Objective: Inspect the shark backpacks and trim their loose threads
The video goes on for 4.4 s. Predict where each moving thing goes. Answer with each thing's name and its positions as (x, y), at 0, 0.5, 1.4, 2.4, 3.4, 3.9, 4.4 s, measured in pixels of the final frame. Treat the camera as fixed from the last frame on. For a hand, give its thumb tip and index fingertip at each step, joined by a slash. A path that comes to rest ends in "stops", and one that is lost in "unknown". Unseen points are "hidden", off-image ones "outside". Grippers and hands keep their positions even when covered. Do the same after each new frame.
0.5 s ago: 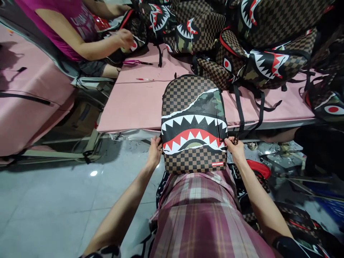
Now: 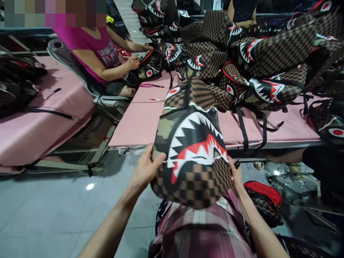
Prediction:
checkered camo shark backpack: (192, 147) (209, 164) (207, 169) (205, 163) (183, 171) (180, 166) (217, 162)
small black thread snips: (236, 164) (234, 167) (230, 179) hidden hidden hidden (255, 177)
left hand: (167, 154)/(165, 145) (199, 199)/(196, 171) (212, 154)/(224, 135) (191, 183)/(193, 192) (160, 175)/(160, 167) unknown
right hand: (228, 162)/(226, 159) (229, 163)/(221, 159) (218, 182)/(219, 184) (210, 185)/(209, 190) unknown

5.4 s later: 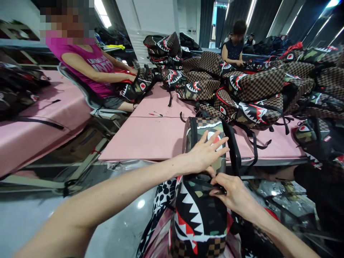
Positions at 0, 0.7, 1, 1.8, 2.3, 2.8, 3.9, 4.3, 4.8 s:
checkered camo shark backpack: (203, 186) (201, 180) (197, 184) (196, 177) (194, 175) (190, 179) (219, 127) (223, 123) (222, 124)
small black thread snips: (220, 191) (213, 189) (212, 191) hidden hidden (221, 151) (254, 152) (294, 135) hidden
left hand: (213, 171)/(228, 150) (203, 168)/(220, 151) (202, 172)/(211, 159) (189, 199)/(188, 206) (188, 197)/(191, 196) (180, 152)/(172, 137) (218, 117)/(217, 103) (223, 101)/(220, 106) (226, 95)/(226, 103)
right hand: (212, 190)/(210, 185) (203, 193)/(204, 194) (198, 196)/(201, 194) (205, 208)/(203, 210) (206, 203)/(202, 202) (209, 151)/(213, 141) (239, 146)/(242, 137) (272, 129)/(275, 119) (251, 101)/(243, 99)

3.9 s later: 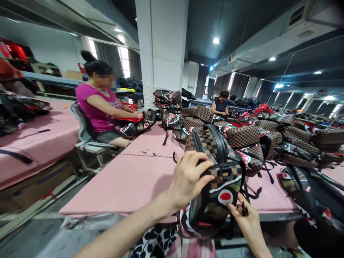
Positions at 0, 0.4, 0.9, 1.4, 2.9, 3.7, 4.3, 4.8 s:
checkered camo shark backpack: (211, 183) (214, 182) (213, 184) (212, 182) (212, 176) (215, 177) (206, 177) (220, 183)
small black thread snips: (243, 209) (269, 193) hidden hidden hidden (231, 161) (229, 180) (209, 163)
left hand: (210, 180)/(209, 168) (213, 163)/(212, 166) (215, 160)/(215, 166) (216, 161)/(216, 167) (213, 126)/(209, 128) (220, 156)/(218, 162) (184, 133)/(183, 131) (213, 180)/(202, 160)
right hand: (229, 202)/(231, 190) (253, 186)/(254, 176) (233, 166)/(227, 163) (232, 165)/(227, 165) (235, 163)/(231, 157) (228, 156)/(226, 156) (225, 172)/(223, 160) (211, 157)/(204, 151)

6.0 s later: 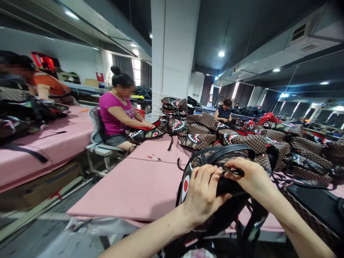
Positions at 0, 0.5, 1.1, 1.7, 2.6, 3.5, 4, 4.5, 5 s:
checkered camo shark backpack: (223, 201) (225, 200) (227, 207) (231, 207) (229, 214) (235, 211) (231, 202) (223, 205) (225, 204)
small black thread snips: (234, 171) (264, 172) (260, 181) (278, 164) (232, 154) (256, 160) (297, 180) (270, 198) (266, 193)
left hand: (231, 191)/(222, 173) (217, 185)/(215, 171) (271, 224)/(252, 187) (253, 208)/(239, 173) (218, 159)/(212, 164) (252, 196)/(244, 194) (248, 186)/(228, 182) (248, 169)/(225, 176) (241, 170)/(227, 180)
right hand: (232, 170)/(224, 167) (257, 171)/(253, 172) (268, 180)/(262, 179) (261, 160)/(255, 168) (225, 156)/(231, 163) (244, 162)/(251, 170) (272, 171)/(265, 180) (251, 198)/(240, 185) (248, 193)/(239, 178)

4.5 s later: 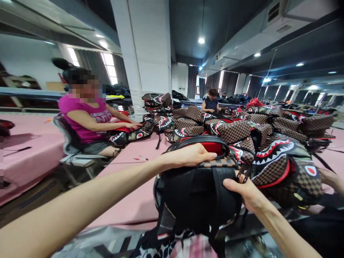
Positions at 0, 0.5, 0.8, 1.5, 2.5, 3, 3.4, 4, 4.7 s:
checkered camo shark backpack: (198, 192) (201, 190) (205, 185) (204, 187) (183, 246) (178, 227) (176, 226) (178, 231) (183, 198)
small black thread snips: (242, 176) (240, 172) (242, 167) (242, 171) (211, 199) (200, 209) (200, 208) (209, 222) (215, 182)
left hand: (220, 153)/(200, 163) (214, 155)/(202, 167) (190, 158)/(190, 162) (199, 178)/(202, 173) (174, 161)/(186, 163) (166, 203)/(177, 208) (159, 202)/(177, 206) (162, 203)/(177, 210) (193, 154)/(194, 151)
right hand: (224, 180)/(217, 169) (224, 175)/(217, 163) (225, 169)/(219, 159) (224, 171)/(223, 161) unknown

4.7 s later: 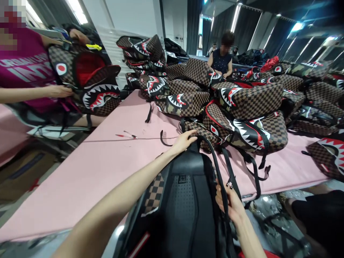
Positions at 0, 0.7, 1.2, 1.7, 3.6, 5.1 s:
checkered camo shark backpack: (180, 208) (184, 211) (183, 213) (185, 220) (177, 220) (171, 252)
small black thread snips: (230, 184) (242, 183) (243, 187) (249, 193) (238, 211) (209, 256)
left hand: (196, 138)/(198, 132) (214, 141)/(205, 145) (214, 142)/(205, 146) (213, 143)/(208, 145) (140, 155)/(144, 155) (100, 227)/(97, 212)
right hand: (219, 184)/(217, 182) (232, 181)/(229, 188) (232, 185)/(231, 190) (238, 191)/(231, 194) (225, 211)/(226, 208) outside/(193, 226)

